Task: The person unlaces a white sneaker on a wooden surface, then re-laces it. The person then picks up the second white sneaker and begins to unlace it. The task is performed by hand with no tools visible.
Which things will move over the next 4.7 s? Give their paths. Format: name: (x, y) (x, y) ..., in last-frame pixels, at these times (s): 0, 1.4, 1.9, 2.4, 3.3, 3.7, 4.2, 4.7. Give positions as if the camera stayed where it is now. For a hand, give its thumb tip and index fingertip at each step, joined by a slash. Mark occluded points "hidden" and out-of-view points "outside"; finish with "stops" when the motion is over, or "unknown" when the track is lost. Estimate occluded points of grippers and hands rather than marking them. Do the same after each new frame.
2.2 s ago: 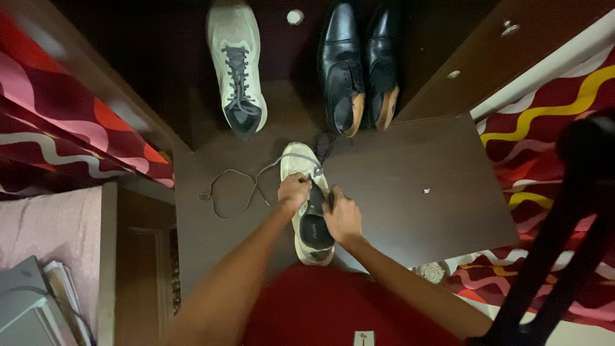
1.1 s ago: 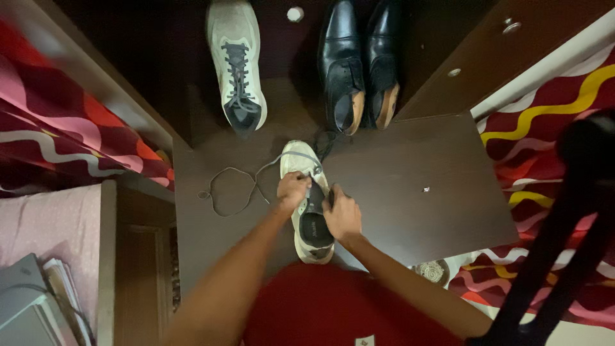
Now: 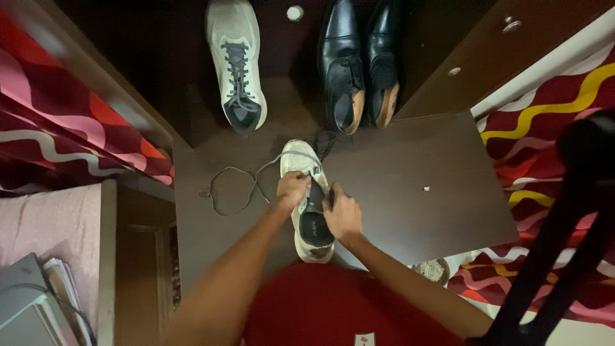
right hand: (325, 202)/(332, 194) (326, 201)/(332, 197) (327, 202)/(333, 197) (326, 202)/(334, 199) (327, 202)/(333, 198) (326, 202)/(332, 195) (326, 200)/(331, 197) (309, 179)/(321, 177)

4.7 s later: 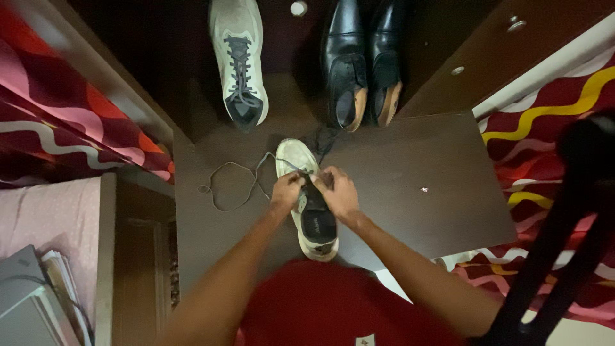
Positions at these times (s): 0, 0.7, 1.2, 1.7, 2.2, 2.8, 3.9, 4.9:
grey shoelace: (261, 163) (262, 166) (264, 168) (270, 174) (268, 176) (266, 181) (265, 176) (271, 174)
left hand: (302, 180)/(302, 179) (302, 179)/(302, 178) (301, 181)/(301, 181) (304, 180)/(303, 180) (303, 175)/(303, 175) (299, 208)/(304, 211) (309, 211)/(288, 203) (306, 209)/(290, 200)
right hand: (311, 177)/(322, 175) (311, 175)/(308, 171) (313, 164)/(313, 157) (317, 153)/(306, 139) (315, 184)/(322, 176) (321, 202)/(334, 197) (321, 209)/(319, 218) (333, 210)/(333, 218)

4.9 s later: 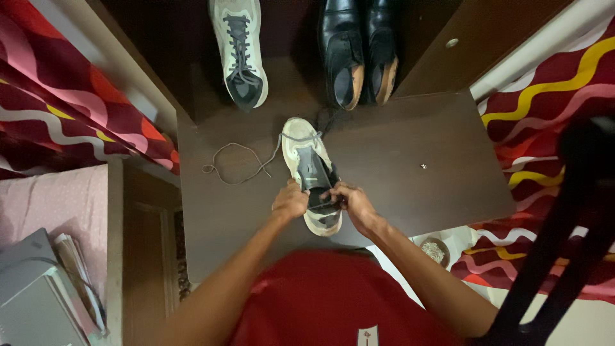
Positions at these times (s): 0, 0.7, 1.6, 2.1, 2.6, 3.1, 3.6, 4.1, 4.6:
grey shoelace: (272, 157) (271, 156) (272, 156) (270, 156) (274, 157) (272, 158) (272, 166) (281, 98) (282, 105)
left hand: (307, 191)/(291, 183) (305, 192)/(292, 186) (308, 191)/(296, 187) (308, 192)/(296, 192) (263, 191)/(269, 167) (258, 198)/(261, 190) (262, 182)/(260, 183) (245, 169)/(241, 172) (216, 196)/(209, 189)
right hand: (334, 190)/(334, 197) (337, 193)/(338, 201) (350, 188)/(344, 202) (352, 222)/(349, 230) (348, 180)/(355, 176) (320, 156)/(315, 142) (309, 150)/(314, 147) (301, 70)/(304, 73) (299, 65)/(298, 67)

